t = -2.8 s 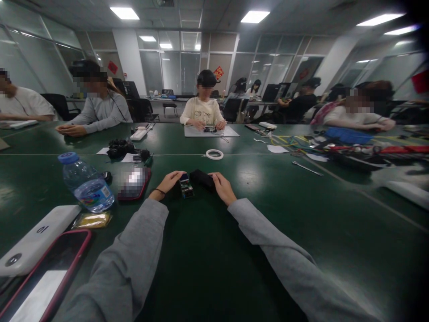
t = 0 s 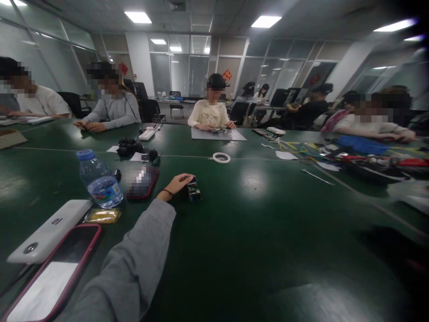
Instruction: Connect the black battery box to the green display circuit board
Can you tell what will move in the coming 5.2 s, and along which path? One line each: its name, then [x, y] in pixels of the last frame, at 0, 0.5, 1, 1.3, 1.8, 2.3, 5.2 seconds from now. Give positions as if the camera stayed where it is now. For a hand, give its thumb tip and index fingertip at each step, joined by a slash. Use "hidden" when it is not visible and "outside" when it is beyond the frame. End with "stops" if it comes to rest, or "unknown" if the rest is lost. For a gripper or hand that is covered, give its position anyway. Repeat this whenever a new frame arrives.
green display circuit board: [194, 190] [194, 190] [194, 190] [192, 191] [197, 182] [206, 181] hidden
left hand: [193, 177]/[195, 177] [192, 176]/[195, 177] [193, 179]/[195, 177] [194, 178]/[195, 177] [192, 173]/[194, 179] [200, 185]/[201, 172] [194, 173]/[199, 179]

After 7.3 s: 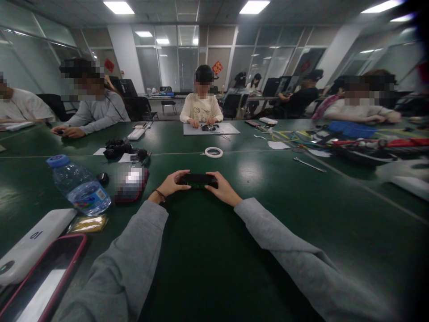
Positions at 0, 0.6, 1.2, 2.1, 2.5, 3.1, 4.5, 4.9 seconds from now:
black battery box: [197, 179] [196, 182] [196, 181] [212, 174] [209, 175] [203, 178] [202, 180] [201, 181]
left hand: [189, 188]/[190, 171] [189, 187]/[189, 170] [188, 187]/[189, 169] [188, 186]/[188, 171] [187, 183]/[188, 171] stops
right hand: [207, 186]/[206, 174] [202, 194]/[204, 178] [204, 190]/[203, 175] [213, 179]/[219, 171] [212, 181]/[217, 172] [205, 186]/[208, 175] [204, 188]/[202, 182] [206, 187]/[202, 184]

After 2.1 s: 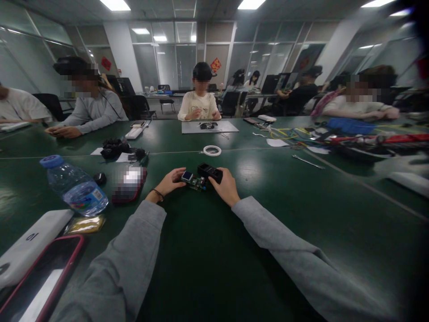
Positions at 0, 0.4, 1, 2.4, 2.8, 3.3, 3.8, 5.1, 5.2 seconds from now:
black battery box: [210, 173] [208, 173] [201, 177] [200, 179] stops
right hand: [211, 177]/[217, 169] [210, 180]/[215, 171] [203, 185]/[206, 174] [202, 187]/[200, 181] [204, 185]/[201, 183] [202, 185]/[199, 181] [204, 185]/[200, 181] [203, 185]/[201, 177] [203, 185]/[201, 177]

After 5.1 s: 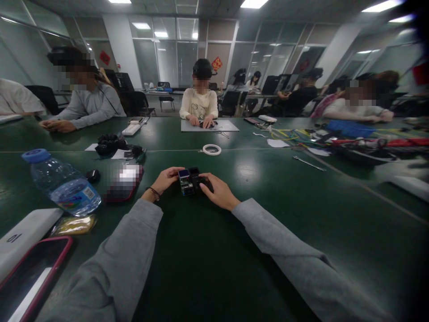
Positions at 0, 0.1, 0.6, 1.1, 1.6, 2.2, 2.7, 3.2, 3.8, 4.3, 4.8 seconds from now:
black battery box: [196, 179] [196, 179] [199, 180] [199, 179] [203, 176] [204, 177] [206, 175] [206, 176] [206, 177] [211, 175] [207, 175]
right hand: [202, 185]/[201, 177] [202, 185]/[201, 177] [206, 184]/[203, 176] [204, 187]/[201, 175] [207, 184]/[207, 172] [208, 185]/[207, 174] [212, 175]/[213, 171] [214, 174]/[213, 173] [212, 175]/[213, 176] [215, 173]/[218, 171] [209, 182]/[212, 171]

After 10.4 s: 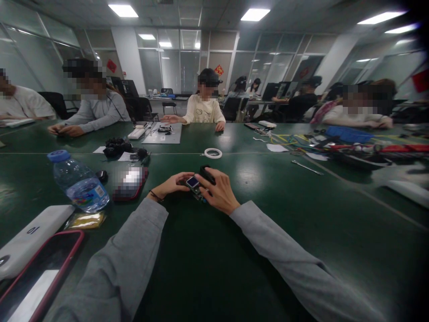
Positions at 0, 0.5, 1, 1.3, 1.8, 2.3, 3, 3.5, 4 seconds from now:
black battery box: [208, 174] [211, 174] [210, 176] [212, 175] [210, 176] [213, 176] [338, 210] hidden hidden
green display circuit board: [196, 189] [193, 180] [192, 179] [191, 181] stops
left hand: [189, 190]/[195, 173] [188, 183]/[189, 173] [185, 181]/[187, 169] [185, 182]/[187, 170] [185, 183]/[187, 170] [185, 183]/[187, 170] [184, 183]/[187, 170] [185, 183]/[187, 170] [184, 179]/[186, 172]
right hand: [203, 189]/[197, 178] [213, 176]/[218, 166] [212, 180]/[214, 171] [222, 174]/[219, 170] [221, 173]/[219, 171] [221, 173]/[219, 174] [325, 202]/[332, 201] unknown

